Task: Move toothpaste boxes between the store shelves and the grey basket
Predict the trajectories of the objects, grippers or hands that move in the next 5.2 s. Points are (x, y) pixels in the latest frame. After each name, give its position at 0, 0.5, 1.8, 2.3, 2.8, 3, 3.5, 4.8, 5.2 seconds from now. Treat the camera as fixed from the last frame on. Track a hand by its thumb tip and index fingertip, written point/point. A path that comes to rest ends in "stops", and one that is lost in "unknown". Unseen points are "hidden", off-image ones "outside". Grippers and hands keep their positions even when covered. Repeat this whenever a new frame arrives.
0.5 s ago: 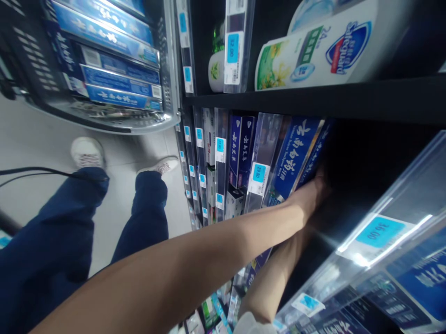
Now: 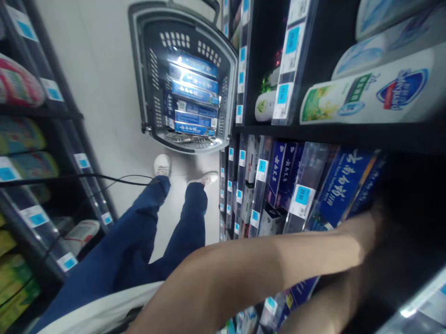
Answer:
blue toothpaste box: (369, 186) (370, 201) hidden hidden hidden hidden hidden hidden hidden
blue toothpaste box: hidden hidden (191, 96) (183, 111) (94, 245) (71, 314) outside hidden hidden
left hand: (380, 229)/(392, 229) (214, 245)/(233, 228) (141, 202)/(150, 197) (132, 215)/(143, 207) (56, 285)/(90, 228) (32, 325)/(83, 264) unknown

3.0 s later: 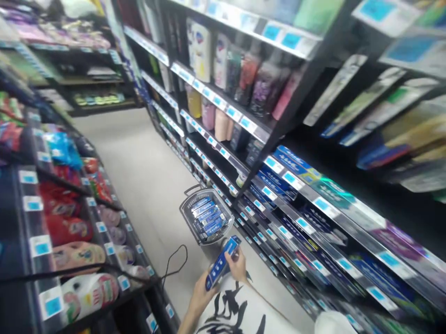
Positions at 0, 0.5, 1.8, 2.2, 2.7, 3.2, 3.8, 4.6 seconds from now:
blue toothpaste box: (222, 263) (263, 268) outside (287, 291) (309, 315) (308, 315) (299, 311) (282, 294)
left hand: (217, 284)/(217, 269) (245, 279)/(241, 262) outside/(303, 333) (310, 331)/(294, 300) (287, 298)/(274, 282) (279, 292)/(271, 286) (272, 286)/(264, 279) (265, 282)/(258, 269)
right hand: (226, 253)/(229, 249) (291, 268)/(284, 261) (344, 327)/(336, 299) outside/(313, 313) (346, 325)/(336, 306) (347, 321)/(332, 304) (339, 325)/(324, 298) (306, 298)/(297, 290)

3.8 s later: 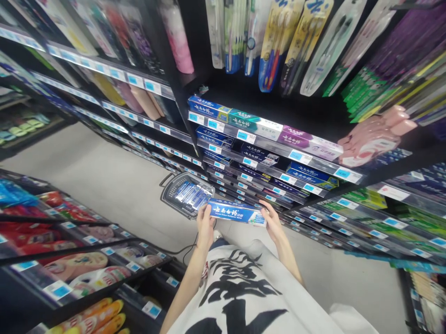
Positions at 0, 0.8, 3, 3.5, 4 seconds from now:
blue toothpaste box: (236, 213) (228, 211) (213, 219) (213, 219) (200, 201)
left hand: (210, 206)/(210, 206) (209, 207)/(209, 203) (208, 218)/(209, 222) (209, 218)/(209, 222) (197, 198)/(199, 202)
right hand: (261, 209)/(259, 201) (244, 205)/(245, 206) (219, 147)/(228, 143) unknown

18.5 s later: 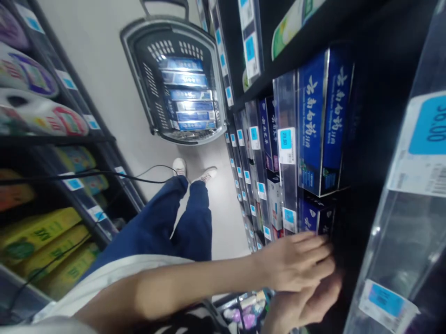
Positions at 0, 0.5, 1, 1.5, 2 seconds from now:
left hand: (322, 276)/(329, 263) (175, 222)/(183, 210) (156, 218)/(163, 205) (156, 205)/(161, 194) (168, 198)/(175, 188)
right hand: (309, 280)/(339, 271) (206, 222)/(198, 211) (152, 175)/(156, 168) (173, 131)/(174, 134) (176, 129)/(175, 134)

